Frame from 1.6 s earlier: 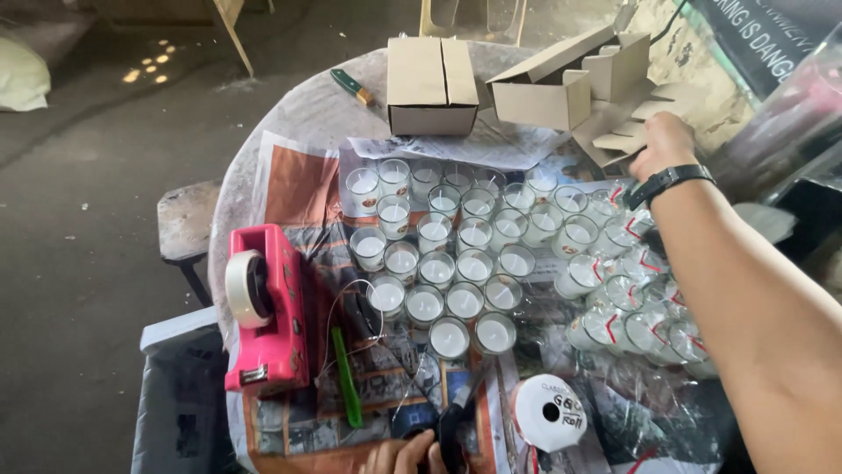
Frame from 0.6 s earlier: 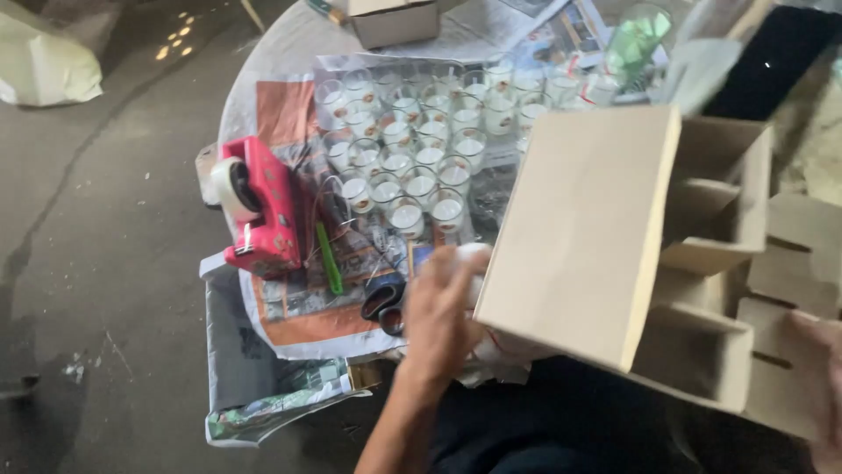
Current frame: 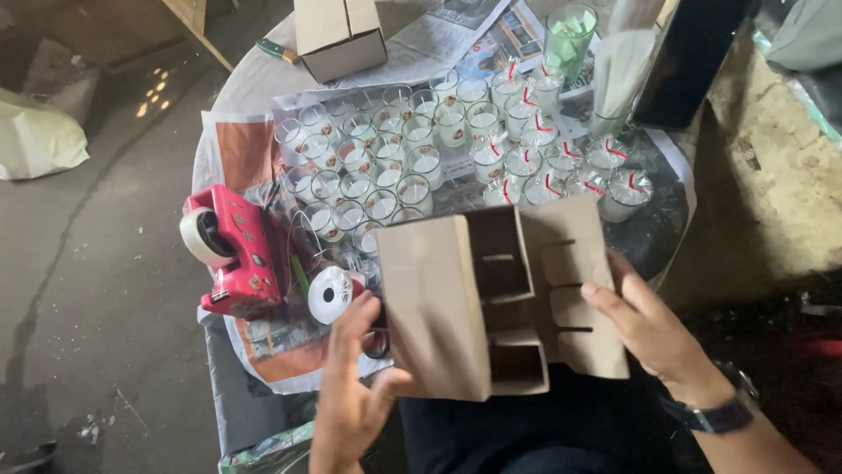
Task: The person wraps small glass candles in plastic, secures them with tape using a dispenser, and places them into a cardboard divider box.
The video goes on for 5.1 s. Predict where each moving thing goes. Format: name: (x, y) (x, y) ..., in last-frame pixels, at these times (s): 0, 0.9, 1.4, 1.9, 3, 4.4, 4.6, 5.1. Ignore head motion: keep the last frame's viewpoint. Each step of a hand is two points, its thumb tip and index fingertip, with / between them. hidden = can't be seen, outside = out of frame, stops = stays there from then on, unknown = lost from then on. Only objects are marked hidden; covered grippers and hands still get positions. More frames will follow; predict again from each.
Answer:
cardboard divider box: (480, 303) (473, 309) (466, 302) (471, 301) (458, 305) (459, 310) stops
wrapped glass candle with red tie: (626, 194) (626, 194) (628, 190) (516, 221) (489, 243) stops
left hand: (400, 372)/(371, 302) (476, 413)/(431, 333) (492, 409)/(461, 333) (468, 394)/(458, 348) (375, 394)/(371, 358) (375, 354)/(367, 330) (387, 351)/(368, 330) (386, 355)/(374, 334)
right hand: (590, 287)/(582, 254) (624, 265)/(636, 217) (615, 201)/(647, 154) (516, 239)/(518, 187) (507, 259)/(498, 243) (584, 257)/(580, 224) (499, 260)/(484, 226) (531, 217)/(534, 217)

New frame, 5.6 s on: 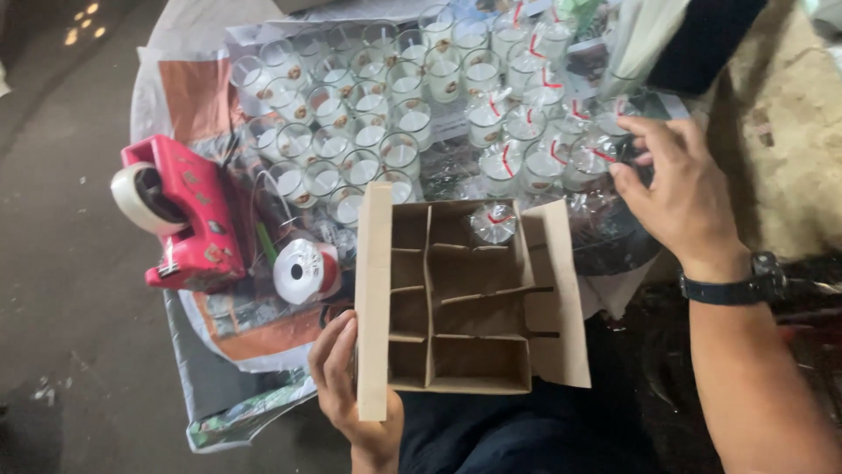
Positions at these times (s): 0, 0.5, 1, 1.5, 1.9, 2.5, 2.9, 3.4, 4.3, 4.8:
wrapped glass candle with red tie: (589, 161) (616, 174) (530, 265) (522, 256) (506, 267) stops
wrapped glass candle with red tie: (616, 116) (616, 116) (616, 116) (616, 116) (616, 116) (632, 179) (535, 318) (517, 318) (507, 311) (507, 311)
wrapped glass candle with red tie: (574, 118) (574, 118) (574, 118) (574, 118) (574, 118) (574, 118) (574, 118) (574, 118) (571, 124) (609, 212)
left hand: (363, 344)/(353, 326) (359, 353)/(349, 328) (380, 345)/(353, 324) (382, 343)/(353, 323) (359, 344)/(352, 319) (370, 341)/(352, 321) (361, 338)/(356, 313) (379, 336)/(358, 312) (366, 338)/(355, 313) (370, 330)/(358, 307)
right hand: (617, 174)/(622, 123) (616, 193)/(643, 148) (538, 290)/(533, 233) (530, 277)/(513, 223) (570, 239)/(566, 210) (631, 201)/(658, 143) (550, 345)/(527, 292) (554, 324)/(514, 303) (570, 149)/(571, 95) (619, 217)/(641, 178)

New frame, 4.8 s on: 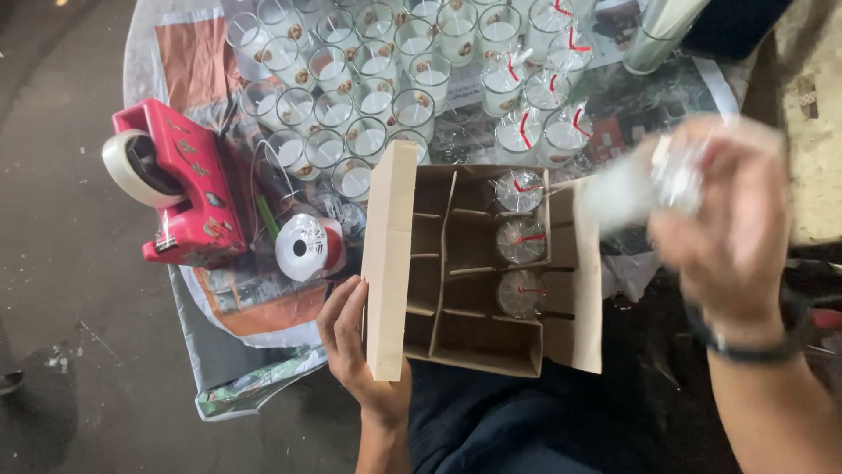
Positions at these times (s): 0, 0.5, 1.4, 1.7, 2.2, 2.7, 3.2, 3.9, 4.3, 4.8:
wrapped glass candle with red tie: (638, 187) (509, 348) (512, 345) hidden hidden hidden hidden hidden hidden hidden
left hand: (374, 311)/(362, 287) (375, 308)/(360, 284) (372, 313)/(359, 284) (385, 314)/(360, 288) (360, 350)/(364, 375) (473, 340)/(450, 273) (445, 296)/(452, 256) (462, 234)/(470, 187) (446, 236)/(463, 196) (445, 263)/(454, 221)
right hand: (648, 192)/(677, 150) (513, 374)/(512, 329) (600, 377)/(608, 294) (522, 384)/(517, 299) (492, 381)/(495, 312) (508, 396)/(503, 319) (492, 391)/(499, 316) (481, 382)/(483, 299) (477, 378)/(472, 294) (457, 370)/(467, 285)

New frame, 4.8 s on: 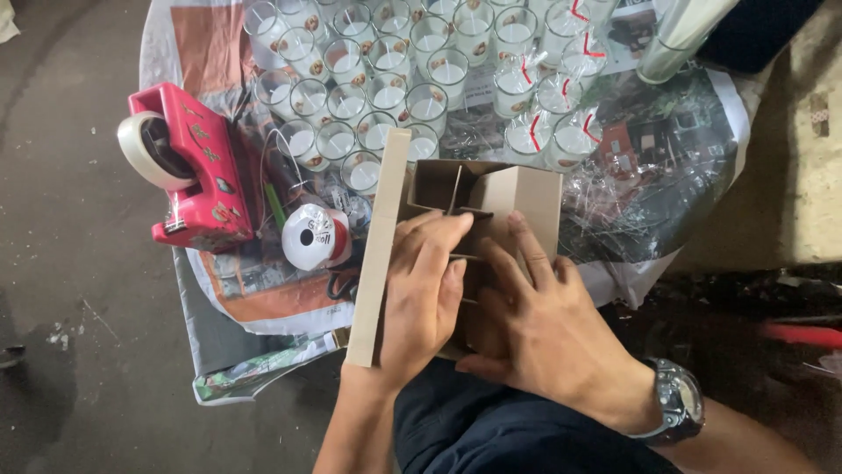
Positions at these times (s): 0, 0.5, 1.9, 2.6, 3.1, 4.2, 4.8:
cardboard divider box: (467, 261) (474, 269) (464, 253) (469, 257) (481, 276) (467, 273) (472, 272)
wrapped glass candle with red tie: (528, 137) (528, 137) (528, 137) (528, 137) (528, 137) (479, 175) (484, 181)
left hand: (457, 259)/(469, 218) (511, 236)/(497, 183) (497, 308)/(492, 287) (480, 310)/(484, 288) (483, 294)/(489, 278) (486, 196)/(477, 142) (535, 117)/(537, 84)
right hand: (460, 366)/(475, 282) (543, 367)/(499, 269) (487, 306)/(484, 236) (464, 291)/(493, 239) (537, 323)/(501, 282) (511, 297)/(497, 277) (513, 295)/(497, 276)

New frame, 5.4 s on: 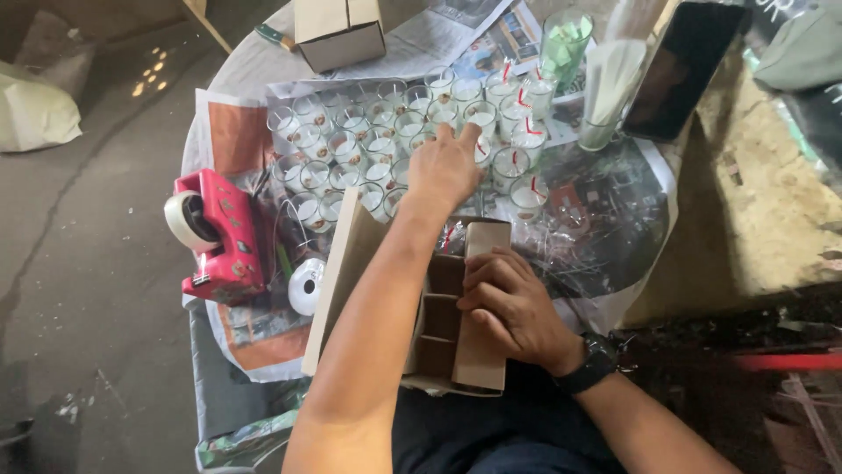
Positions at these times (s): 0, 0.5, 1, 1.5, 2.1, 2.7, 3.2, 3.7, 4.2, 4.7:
cardboard divider box: (437, 305) (437, 301) (441, 297) (446, 299) (445, 292) (453, 294) (445, 292) (440, 291) (441, 295) (447, 294)
wrapped glass candle with red tie: (476, 151) (448, 229) hidden hidden (445, 271) stops
wrapped glass candle with red tie: (528, 195) (528, 195) (528, 195) (524, 185) (442, 310) stops
wrapped glass candle with red tie: (509, 165) (509, 165) (509, 165) (509, 165) (509, 165) (516, 162) (450, 320) (431, 359) stops
left hand: (483, 172)/(476, 137) (447, 249)/(452, 190) (475, 253)/(469, 215) (529, 205)/(538, 175) (450, 329)/(446, 278) (532, 180)/(515, 138) (445, 331)/(459, 274) (432, 386)/(439, 337) (456, 205)/(447, 172) (515, 148)/(546, 120)
right hand: (470, 315)/(463, 306) (476, 310)/(461, 302) (477, 310)/(466, 294) (479, 309)/(469, 294) (483, 301)/(472, 285) stops

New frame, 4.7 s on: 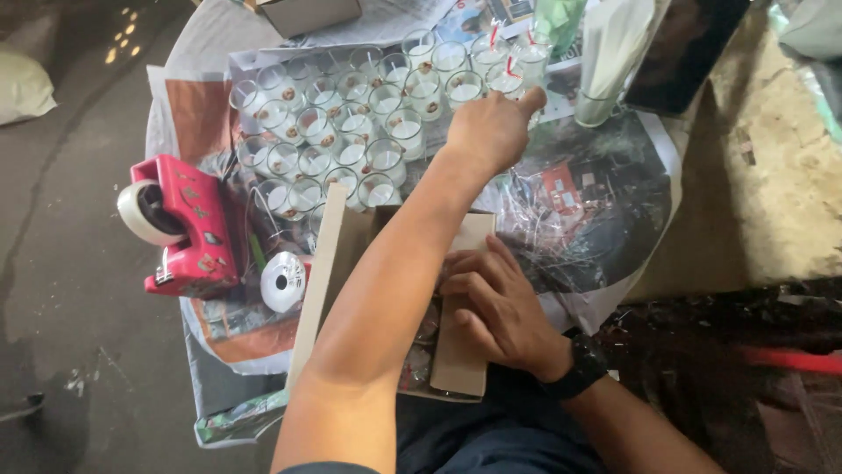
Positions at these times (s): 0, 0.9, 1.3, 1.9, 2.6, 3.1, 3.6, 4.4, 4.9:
cardboard divider box: (418, 303) (409, 302) (413, 299) (418, 300) (406, 304) (415, 296) (427, 286) (418, 299) (408, 299)
wrapped glass candle with red tie: (524, 105) (376, 267) stops
wrapped glass candle with red tie: (505, 79) (505, 79) (505, 79) (497, 117) (372, 225) (386, 219) stops
wrapped glass candle with red tie: (489, 51) (489, 51) (489, 51) (489, 51) (489, 51) (489, 51) (489, 51) (436, 129) (351, 314)
left hand: (501, 128)/(537, 94) (374, 265)/(371, 228) (474, 109)/(457, 80) (493, 104)/(498, 97) (371, 237)/(356, 236) (387, 236)/(378, 229) (456, 138)/(446, 116) (443, 146)/(426, 78) (350, 337)/(348, 281)

